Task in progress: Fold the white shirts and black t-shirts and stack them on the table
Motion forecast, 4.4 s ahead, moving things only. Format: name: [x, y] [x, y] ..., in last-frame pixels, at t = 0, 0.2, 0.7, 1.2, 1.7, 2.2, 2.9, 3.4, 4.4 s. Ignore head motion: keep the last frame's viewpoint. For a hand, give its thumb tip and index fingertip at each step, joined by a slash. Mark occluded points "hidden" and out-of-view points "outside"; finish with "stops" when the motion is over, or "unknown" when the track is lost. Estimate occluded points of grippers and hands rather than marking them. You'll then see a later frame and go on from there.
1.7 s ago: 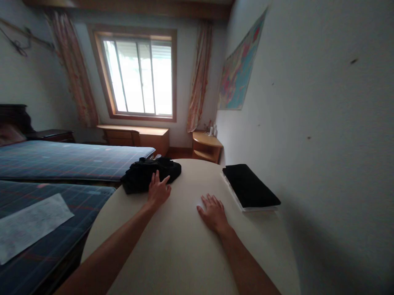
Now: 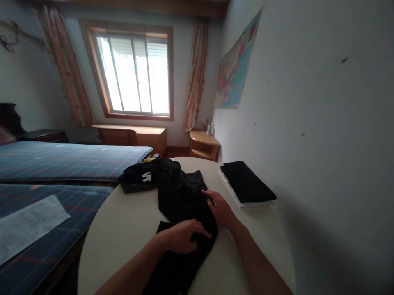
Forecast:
black Nike t-shirt: [185, 209] [191, 220] [185, 208] [193, 227] [191, 233] [190, 233] [189, 218] [187, 219] [189, 198]
left hand: [193, 245]/[214, 240] [188, 249]/[202, 259] [177, 198]/[179, 192] [179, 198]/[182, 198] [184, 223]/[187, 205] [178, 201]/[173, 187] [166, 190]/[159, 180] [163, 205]/[167, 198] [163, 196]/[163, 192]
right hand: [209, 200]/[201, 191] [207, 209]/[200, 199] [200, 216]/[198, 199] [206, 212]/[206, 213] [204, 204]/[201, 204] [221, 188]/[221, 184] [218, 193]/[221, 182] [214, 216]/[211, 209] [220, 202]/[218, 202]

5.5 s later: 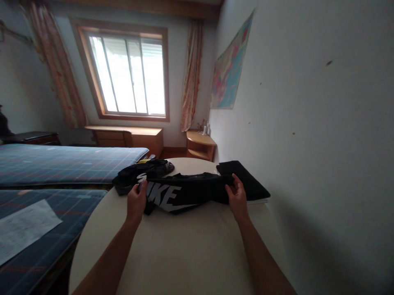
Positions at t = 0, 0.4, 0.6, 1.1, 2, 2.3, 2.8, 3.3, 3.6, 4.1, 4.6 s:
black Nike t-shirt: [187, 193] [184, 196] [184, 197] [184, 193] [184, 201] [185, 199] [186, 198] [185, 198] [185, 199] [188, 197] [189, 201]
left hand: [146, 181]/[146, 189] [158, 189]/[158, 185] [157, 189]/[157, 191] [158, 187]/[156, 177] [156, 193]/[150, 182] [153, 190]/[150, 186] [155, 199]/[153, 178] [152, 190]/[148, 180] [151, 196]/[149, 181] [152, 193]/[150, 184] [149, 197]/[152, 185]
right hand: [226, 184]/[233, 174] [214, 199]/[219, 182] [217, 197]/[222, 190] [223, 186]/[222, 190] [223, 195]/[230, 175] [226, 189]/[229, 183] [223, 194]/[227, 180] [225, 190]/[227, 194] [222, 196]/[224, 201] [242, 185]/[242, 181] [238, 192]/[233, 187]

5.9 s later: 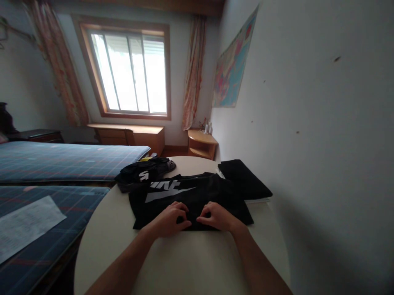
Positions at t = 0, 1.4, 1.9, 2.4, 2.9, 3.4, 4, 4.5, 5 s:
black Nike t-shirt: [191, 202] [179, 247] [171, 246] [180, 248] [181, 248] [181, 247] [170, 249] [168, 245] [168, 244]
left hand: [189, 223]/[186, 225] [166, 208]/[163, 200] [163, 204]/[162, 196] [166, 209]/[162, 198] [168, 213]/[162, 201] [166, 211]/[160, 196] [160, 206]/[154, 196] [181, 204]/[177, 192] [186, 210]/[185, 195]
right hand: [198, 220]/[199, 221] outside/[191, 256] [219, 228]/[215, 223] [224, 205]/[224, 203] [213, 212]/[220, 216] [212, 203]/[212, 192] [205, 207]/[209, 196] [212, 201]/[216, 194] [228, 192]/[223, 183]

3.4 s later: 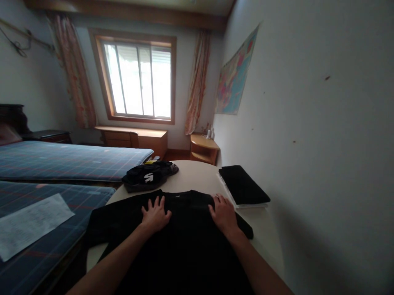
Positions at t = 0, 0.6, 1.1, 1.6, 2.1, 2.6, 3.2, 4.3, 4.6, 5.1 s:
black Nike t-shirt: [182, 246] [171, 247] [169, 244] [169, 242] [170, 243] [169, 243] [168, 243] [173, 246] [178, 244] [179, 245]
left hand: [168, 211]/[163, 197] [163, 207]/[158, 197] [183, 205]/[179, 194] [187, 212]/[187, 197] [190, 218]/[192, 203] [190, 217]/[192, 203] [186, 206]/[188, 196] [193, 208]/[195, 199] [183, 205]/[177, 195] [195, 204]/[190, 192]
right hand: [212, 206]/[212, 196] [206, 209]/[209, 199] [212, 204]/[216, 197] [227, 196]/[223, 187] [215, 206]/[219, 199] [226, 208]/[226, 206] [210, 204]/[209, 190] [199, 217]/[200, 205] [203, 211]/[204, 200] [220, 206]/[224, 206]

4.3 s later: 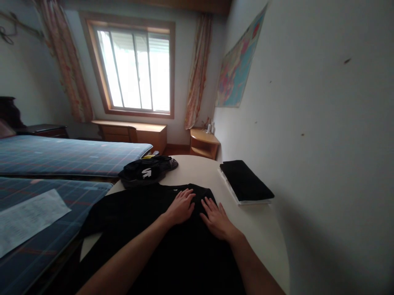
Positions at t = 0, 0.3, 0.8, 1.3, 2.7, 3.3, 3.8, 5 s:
black Nike t-shirt: [172, 244] [177, 242] [179, 243] [179, 241] [170, 241] [176, 240] [188, 238] [191, 238]
left hand: [193, 204]/[195, 195] [183, 201]/[176, 191] [195, 201]/[190, 188] [197, 208]/[200, 198] [188, 198]/[188, 189] [198, 197]/[201, 190] [187, 197]/[183, 187] [201, 202]/[202, 195]
right hand: [199, 214]/[201, 201] [204, 208]/[204, 196] [222, 202]/[225, 202] [219, 209]/[221, 205] [198, 232]/[190, 226] [197, 232]/[202, 213] [205, 223]/[208, 203] [216, 229]/[217, 223]

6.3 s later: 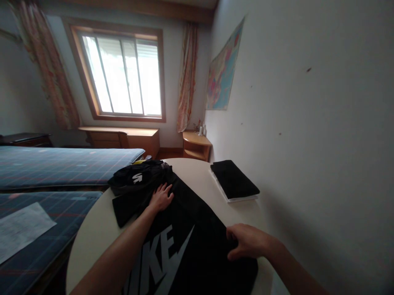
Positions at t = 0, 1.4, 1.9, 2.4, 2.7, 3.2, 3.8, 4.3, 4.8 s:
left hand: [173, 193]/[172, 185] [179, 196]/[177, 189] [178, 199]/[177, 190] [179, 200]/[178, 190] [180, 199]/[178, 190] [190, 213]/[193, 200] [198, 217]/[202, 207] [145, 200]/[139, 193] [136, 197]/[138, 188]
right hand: [232, 258]/[229, 243] [219, 216]/[221, 220] [228, 220]/[227, 218] [245, 223]/[237, 222] [230, 222]/[227, 218] [211, 222]/[205, 215] [202, 205]/[200, 196] [195, 195]/[199, 191] [187, 203]/[195, 193]

